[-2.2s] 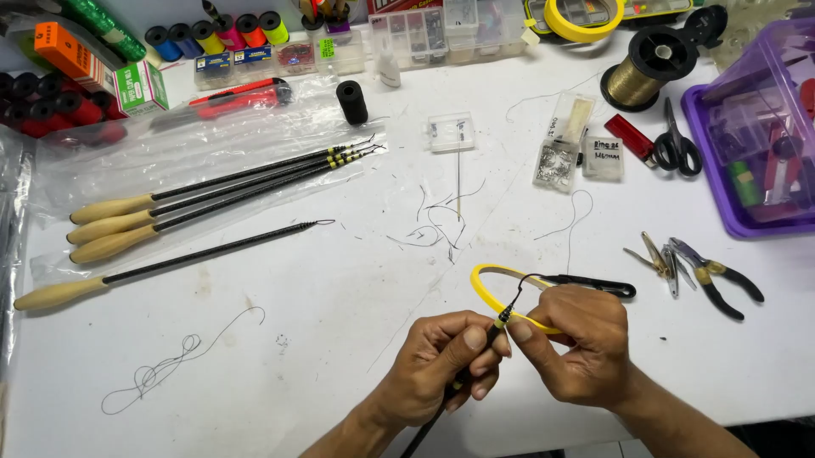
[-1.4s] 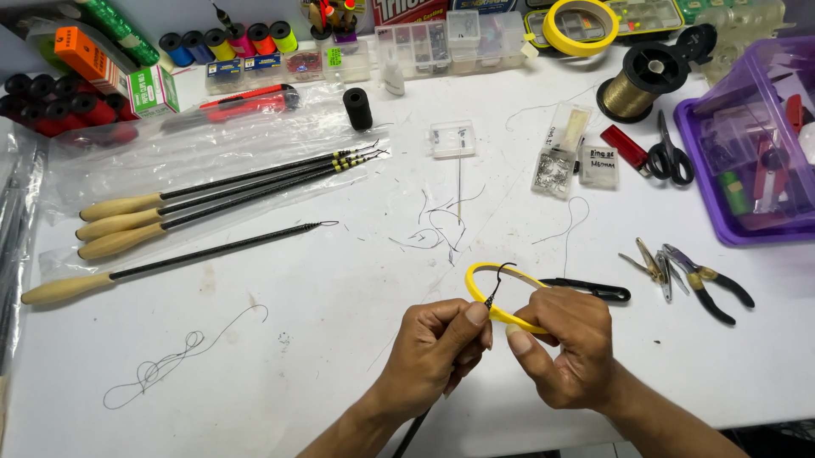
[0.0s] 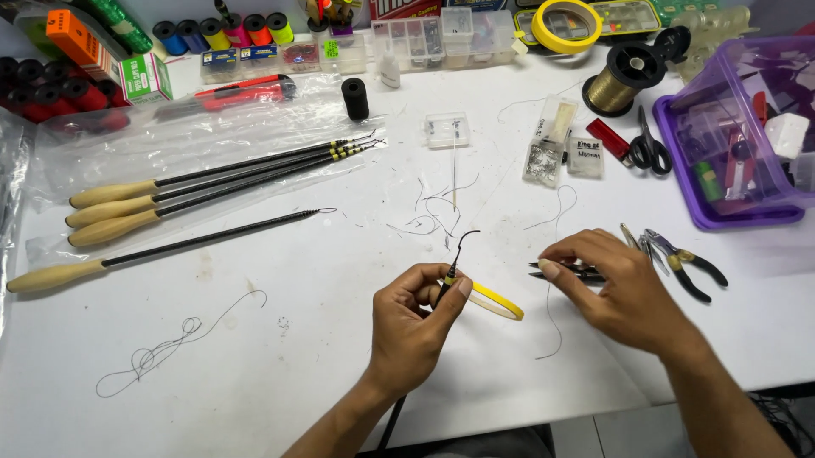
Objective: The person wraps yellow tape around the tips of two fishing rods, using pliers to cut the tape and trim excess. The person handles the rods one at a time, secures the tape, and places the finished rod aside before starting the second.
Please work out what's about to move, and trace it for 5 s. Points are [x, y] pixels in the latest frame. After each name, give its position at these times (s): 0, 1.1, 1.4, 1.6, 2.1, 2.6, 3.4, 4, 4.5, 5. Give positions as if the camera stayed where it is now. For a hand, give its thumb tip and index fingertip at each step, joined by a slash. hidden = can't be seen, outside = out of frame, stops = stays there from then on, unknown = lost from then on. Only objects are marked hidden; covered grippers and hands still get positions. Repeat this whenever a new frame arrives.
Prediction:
black fishing rod with string tip: [399, 407] [395, 406] [395, 406] [397, 405] [398, 397] [402, 388] [413, 398] [460, 342] [399, 431] [350, 428]
thin yellow tape roll: [490, 300] [495, 299] [502, 304] [487, 298] [490, 295] [488, 266] [516, 226] [544, 225] [527, 261] [436, 282]
black thread snips: [570, 271] [509, 253] [477, 261] [464, 267] [535, 282] [528, 291] [510, 313] stops
left hand: [465, 284]/[466, 280] [471, 292]/[469, 285] [472, 288]/[467, 286] [472, 287]/[470, 285] [470, 287]/[469, 283] [450, 272]/[449, 259] [472, 285]/[485, 292] [447, 366]/[460, 369] outside outside
right hand: [544, 272]/[542, 265] [500, 277]/[544, 250] [472, 274]/[521, 263] [475, 267]/[520, 268] [522, 298]/[525, 278] [494, 291]/[491, 310] [485, 274]/[526, 265] [521, 269]/[574, 253] [493, 315]/[552, 303] [406, 347]/[441, 325]

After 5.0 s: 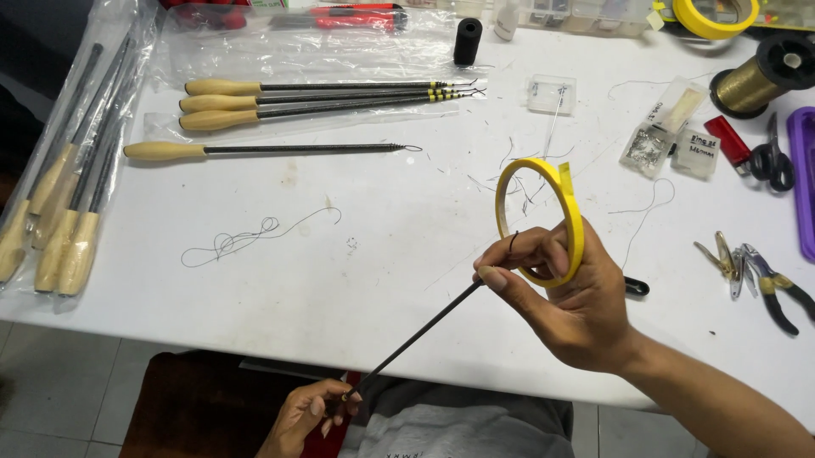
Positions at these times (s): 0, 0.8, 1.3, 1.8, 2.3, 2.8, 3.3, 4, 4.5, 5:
black fishing rod with string tip: [401, 350] [431, 350] [516, 331] [521, 281] [506, 303] [506, 305] [508, 305] [516, 287] [527, 247] [527, 253]
thin yellow tape roll: [539, 223] [601, 218] [684, 228] [611, 285] [593, 283] [595, 280] [595, 280] [606, 260] [600, 232] [587, 228]
left hand: [321, 395]/[358, 398] [347, 415]/[352, 383] [571, 307]/[574, 279] [534, 277]/[539, 255] [523, 271]/[545, 246] [525, 271]/[550, 249] [523, 269]/[551, 248] [534, 263]/[555, 235] [532, 250]/[553, 218] [520, 250]/[546, 229]
right hand: [490, 279]/[534, 265] [541, 276]/[614, 275] [613, 284]/[690, 291] [635, 328]/[606, 310] [612, 312]/[589, 291] [615, 309]/[588, 285] [614, 310]/[590, 286] [614, 283]/[589, 269] [596, 245]/[583, 258] [578, 240]/[595, 278]

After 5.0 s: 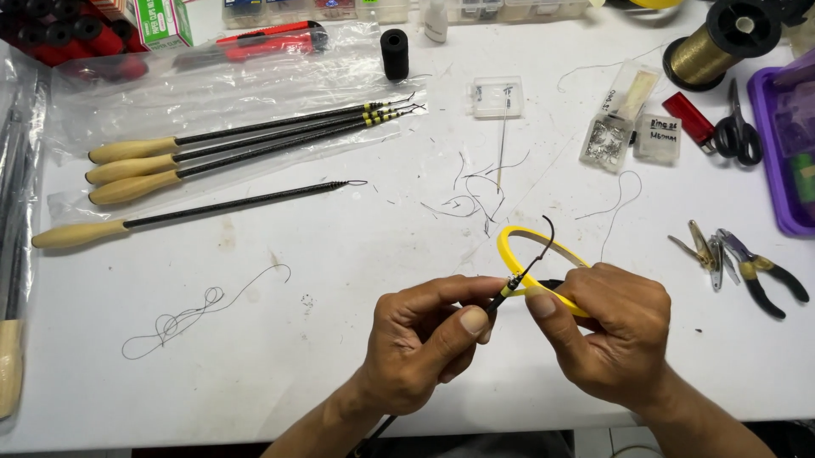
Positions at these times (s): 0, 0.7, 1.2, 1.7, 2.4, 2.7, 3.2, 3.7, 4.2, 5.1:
black fishing rod with string tip: [484, 316] [456, 350] [450, 372] [461, 351] [465, 298] [467, 299] [466, 308] [462, 312] [463, 307] [459, 317]
thin yellow tape roll: [548, 271] [543, 277] [536, 281] [531, 274] [529, 309] [533, 309] [536, 313] [541, 320] [526, 305] [504, 289]
black thread snips: [551, 285] [551, 285] [551, 285] [551, 285] [571, 291] [590, 255] [546, 278] [514, 282] [552, 291] [530, 289]
left hand: [475, 314]/[501, 284] [487, 316]/[495, 309] [488, 319]/[515, 334] [513, 311]/[508, 334] [495, 298]/[493, 293] [493, 302]/[492, 292] [498, 306]/[495, 298] [501, 305]/[496, 302] [499, 303]/[495, 298] [489, 311]/[491, 284]
right hand: [538, 292]/[564, 326] [536, 301]/[550, 333] [533, 309]/[569, 348] [554, 316]/[549, 342] [560, 309]/[572, 284] [588, 270]/[599, 256] [532, 297]/[605, 280] [506, 292]/[575, 283] [540, 306]/[540, 279] [614, 261]/[614, 232]

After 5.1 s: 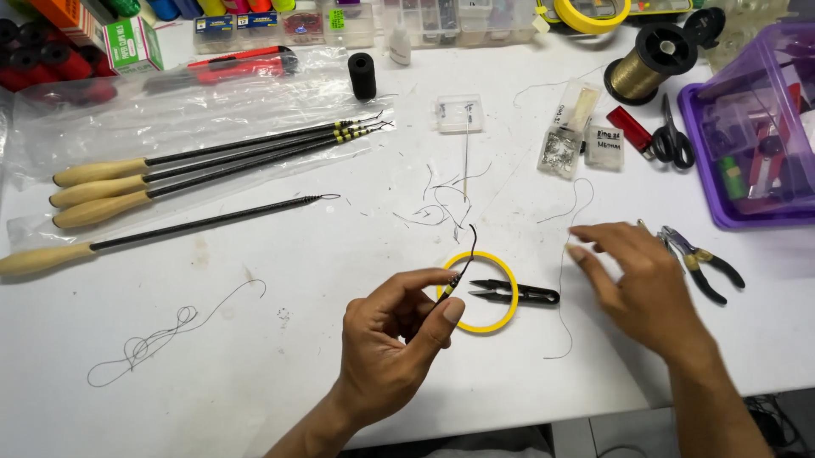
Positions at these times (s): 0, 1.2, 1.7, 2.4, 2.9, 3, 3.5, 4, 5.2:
black fishing rod with string tip: [429, 314] [418, 320] [411, 328] [419, 332] stops
gold nail clipper: [643, 229] [539, 285] [474, 343] [513, 317] [500, 312] [499, 312] [500, 314] [533, 304] [505, 313]
left hand: [456, 306]/[457, 281] [448, 302]/[447, 268] [447, 299]/[446, 268] [453, 304]/[457, 277] [456, 306]/[460, 287] [457, 306]/[462, 287] [456, 305]/[460, 286] [456, 306]/[458, 285] [461, 309]/[464, 292]
right hand: [573, 259]/[571, 233] [533, 311]/[583, 244] [479, 377]/[488, 324] [508, 345]/[565, 338] [498, 343]/[542, 333] [497, 342]/[540, 332] [501, 338]/[543, 338] [525, 339]/[588, 318] [512, 338]/[556, 326]

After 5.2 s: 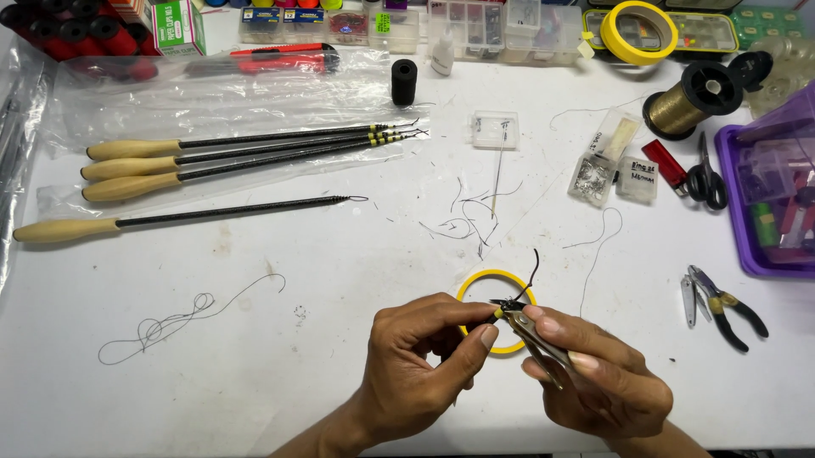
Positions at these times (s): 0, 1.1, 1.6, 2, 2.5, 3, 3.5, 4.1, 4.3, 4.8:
black fishing rod with string tip: [448, 355] [452, 349] [467, 361] [415, 426] [456, 384] [472, 375] [485, 349] [480, 272] [485, 258] [489, 271]
thin yellow tape roll: [497, 310] [497, 310] [497, 310] [497, 310] [497, 310] [497, 310] [504, 291] [608, 218] [601, 252] [589, 262]
gold nail clipper: [539, 342] [630, 275] [641, 270] stops
left hand: [492, 332]/[497, 316] [491, 333]/[494, 313] [505, 344]/[513, 329] [516, 340]/[515, 345] [480, 377]/[477, 381] [551, 339]/[550, 342] [568, 286]/[561, 279] [522, 236]/[523, 248] [514, 237]/[510, 254] [524, 234]/[529, 211]
right hand: [537, 367]/[591, 362] [624, 265]/[640, 285] [546, 310]/[527, 283] [529, 328]/[518, 333] [560, 291]/[550, 290] [614, 291]/[561, 248] [495, 349]/[496, 332] [679, 254]/[665, 249] [642, 272]/[625, 262] [625, 276]/[602, 260]

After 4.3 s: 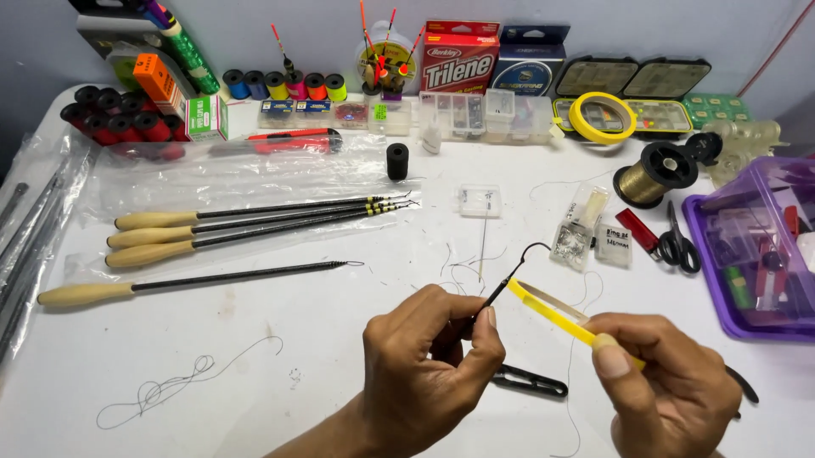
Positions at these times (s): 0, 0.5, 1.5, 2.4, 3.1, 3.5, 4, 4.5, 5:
black fishing rod with string tip: [461, 331] [463, 343] [467, 349] [462, 346] [497, 337] [491, 333] [503, 343] [489, 339] [468, 327]
thin yellow tape roll: [570, 322] [560, 332] [557, 330] [554, 319] [544, 314] [546, 310] [540, 314] [526, 312] [516, 324]
left hand: [485, 312]/[482, 327] [494, 310]/[496, 290] [497, 314]/[504, 294] [501, 326]/[511, 300] [495, 337]/[514, 322] [509, 340]/[494, 330] [503, 337]/[514, 346] [507, 322]/[500, 347] [504, 318]/[494, 320]
right hand: [604, 342]/[592, 332] [589, 347]/[572, 329] [585, 349]/[569, 331] [564, 336]/[547, 333] [541, 328]/[571, 373] [542, 324]/[578, 372] [540, 330]/[560, 369] [532, 331]/[560, 370] [579, 323]/[529, 295]

